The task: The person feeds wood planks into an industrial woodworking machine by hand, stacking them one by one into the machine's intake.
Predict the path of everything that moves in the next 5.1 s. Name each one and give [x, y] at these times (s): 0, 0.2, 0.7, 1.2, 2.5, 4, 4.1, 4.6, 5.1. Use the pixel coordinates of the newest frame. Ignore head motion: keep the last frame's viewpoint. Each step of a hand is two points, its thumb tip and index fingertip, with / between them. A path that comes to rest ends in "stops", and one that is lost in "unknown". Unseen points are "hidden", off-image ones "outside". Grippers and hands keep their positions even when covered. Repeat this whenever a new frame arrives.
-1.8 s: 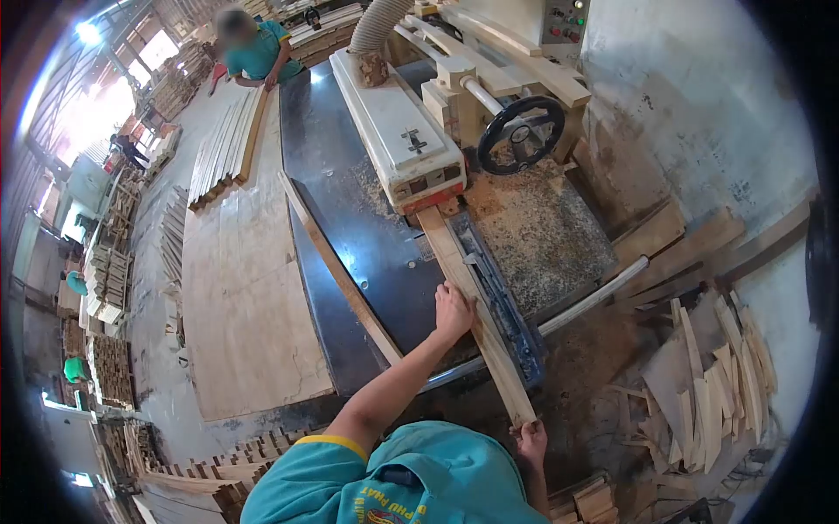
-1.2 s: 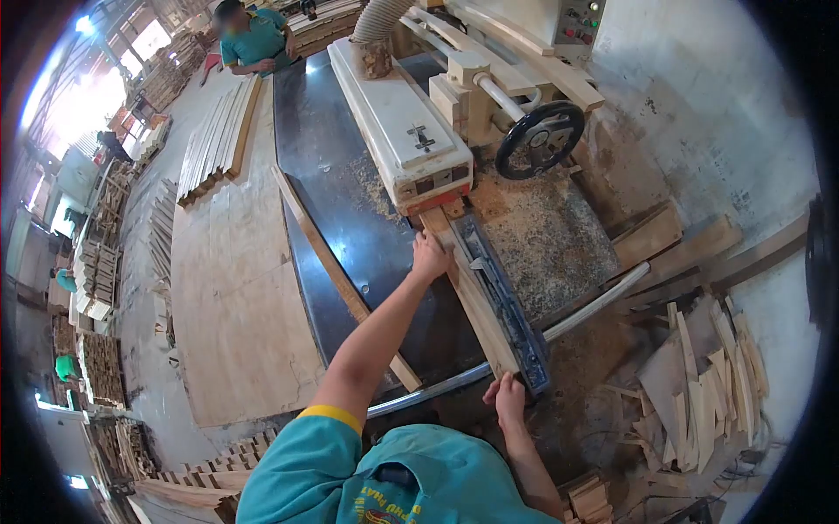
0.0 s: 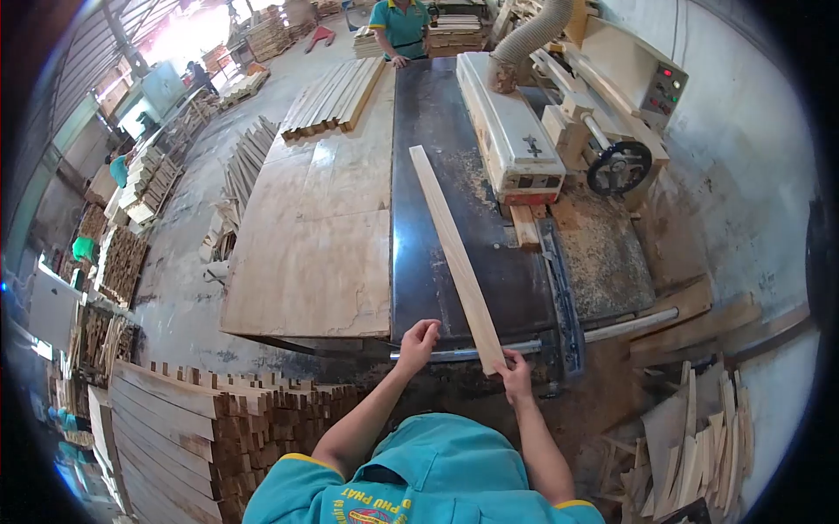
wooden plank: [458, 259] [477, 292] [526, 344] [544, 335] [532, 260] [522, 212] [522, 212] hidden hidden
left hand: [435, 325]/[441, 323] [473, 331]/[469, 320] [536, 383]/[526, 348] [555, 366]/[542, 337] [532, 238]/[516, 225] [428, 391]/[420, 389] [415, 406]/[407, 401] [411, 432]/[408, 430] [357, 499]/[368, 505]
right hand: [494, 361]/[499, 351] [523, 407]/[528, 400] [545, 483]/[549, 476] [559, 474]/[564, 465] [551, 347]/[534, 357] [519, 460]/[518, 456] [520, 467]/[519, 460] [524, 447]/[520, 444] [414, 410]/[411, 403]

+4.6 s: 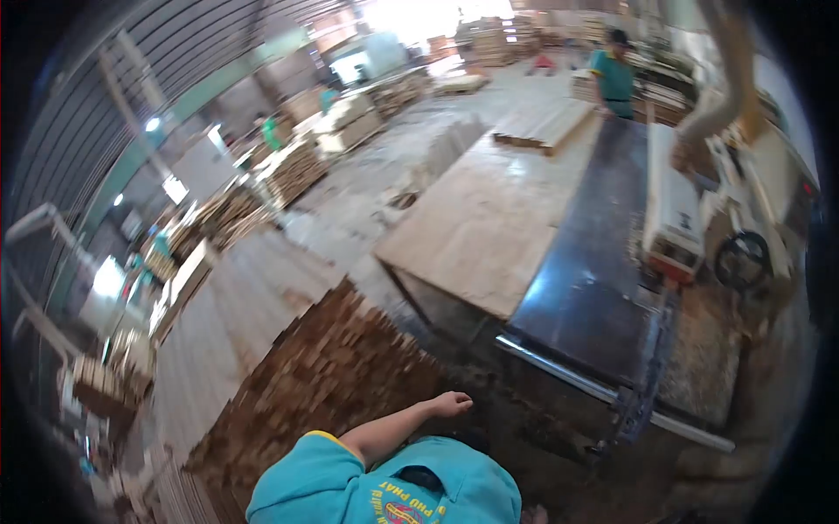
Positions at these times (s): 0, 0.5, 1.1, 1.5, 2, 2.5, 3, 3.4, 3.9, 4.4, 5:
bundle of wooden planks: [308, 259] [308, 259] [306, 254] [302, 254] [323, 267] [393, 299] [453, 271] [472, 240] [449, 228] [424, 223] [424, 223]
left hand: [471, 401]/[468, 402] [375, 438]/[378, 448] [339, 425]/[346, 430] [339, 431]/[349, 434] [360, 352]/[371, 355] [413, 324]/[423, 324] [450, 282]/[457, 295] [457, 273]/[447, 272] [429, 253]/[415, 252] [383, 367]/[386, 371] [360, 440]/[371, 440]
right hand: [539, 486]/[536, 486] [488, 382]/[489, 380] [338, 261]/[346, 272] [327, 267]/[333, 279] [369, 284]/[372, 291] [473, 346]/[471, 335] [479, 329]/[487, 321] [493, 280]/[499, 279] [442, 260]/[468, 251] [350, 263]/[362, 261] [316, 285]/[322, 292]

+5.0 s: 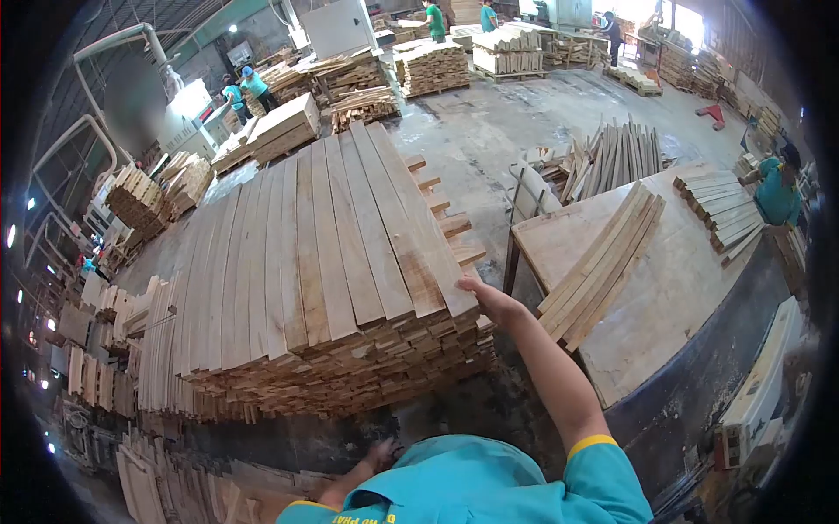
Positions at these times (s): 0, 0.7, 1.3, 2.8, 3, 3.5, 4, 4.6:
bundle of wooden planks: [421, 216] [514, 349] [613, 407] [632, 285] [630, 276] stops
bundle of wooden planks: [395, 217] [395, 217] [395, 217] [395, 217] [395, 217] [397, 220] [404, 228] [484, 317]
left hand: [392, 432]/[401, 436] [513, 361]/[520, 360] [602, 419]/[604, 429] [474, 389]/[474, 390] [467, 400]/[463, 395] [392, 456]/[390, 452] [398, 404]/[403, 405] [473, 339]/[482, 342]
right hand: [460, 281]/[453, 279] [590, 475]/[572, 436] outside/[582, 514] [625, 305]/[648, 312] [625, 297]/[650, 299] [437, 278]/[432, 279] [443, 298]/[436, 306] [580, 446]/[555, 419]

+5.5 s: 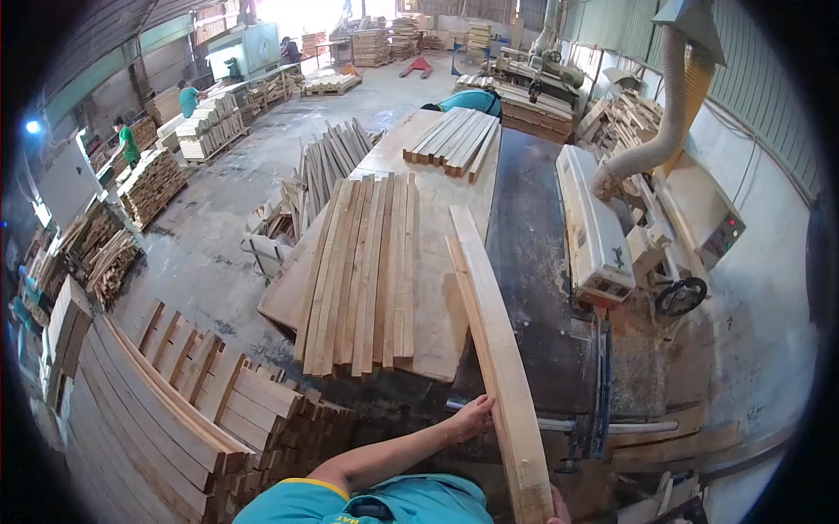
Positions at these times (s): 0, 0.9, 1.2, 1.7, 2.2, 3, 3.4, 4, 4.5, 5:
bundle of wooden planks: [501, 354] [443, 277] [430, 271] stops
bundle of wooden planks: [157, 397] [157, 397] [157, 397] [157, 397] [154, 400] [229, 429] [360, 442] [510, 388] [513, 345] [496, 276]
left hand: [493, 395]/[504, 396] [360, 429]/[370, 430] [316, 461]/[328, 462] [336, 471]/[336, 472] outside [286, 469]/[298, 460] [345, 443]/[381, 439] [490, 397]/[518, 407] [481, 384]/[479, 397] [371, 451]/[375, 458]
right hand: [559, 518]/[550, 477] [456, 331]/[473, 323] [437, 313]/[456, 306] [349, 342]/[356, 323] [199, 435]/[207, 432] [359, 459]/[342, 443] [531, 481]/[492, 453] [563, 523]/[557, 483] [536, 464]/[537, 434] [508, 341]/[517, 332]

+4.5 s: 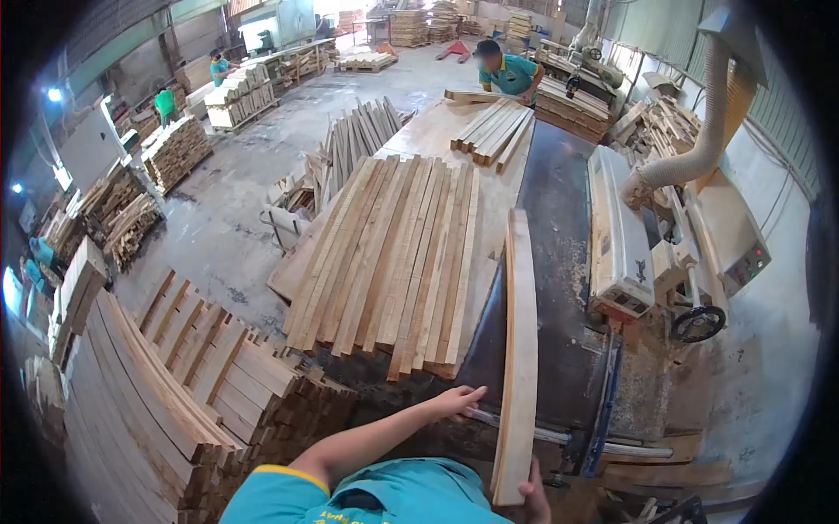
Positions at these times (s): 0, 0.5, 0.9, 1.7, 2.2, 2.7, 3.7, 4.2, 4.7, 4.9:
bundle of wooden planks: [519, 354] [512, 276] [520, 276] [529, 267] stops
left hand: [482, 388]/[479, 399] [363, 440]/[366, 446] [368, 439]/[369, 443] [356, 468]/[346, 461] [353, 447]/[351, 445] [403, 412]/[409, 416] [402, 442]/[392, 435] [659, 426]/[674, 408] [668, 468]/[689, 409] [667, 483]/[680, 382]
right hand: [523, 478]/[530, 446] [516, 345]/[527, 336] [490, 330]/[528, 320] stops

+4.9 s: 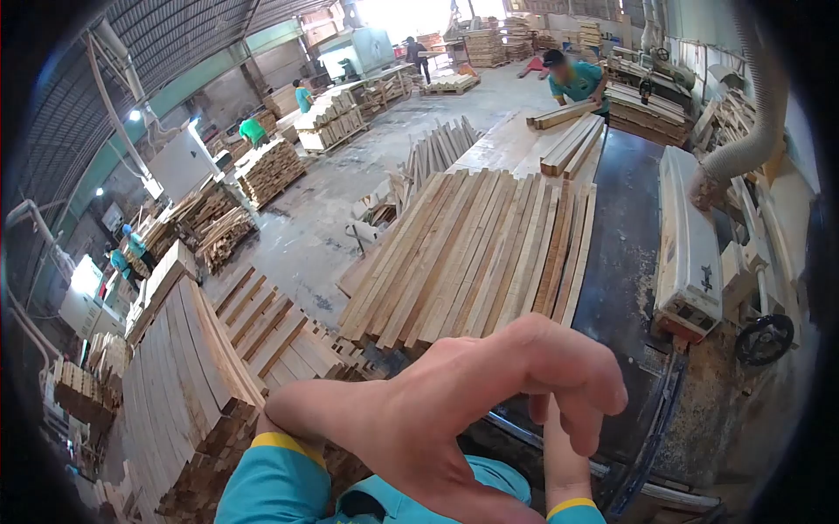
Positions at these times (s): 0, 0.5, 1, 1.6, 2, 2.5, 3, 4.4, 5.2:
left hand: outside/[605, 364] outside/[545, 410] outside/[500, 373] outside outside outside outside outside outside

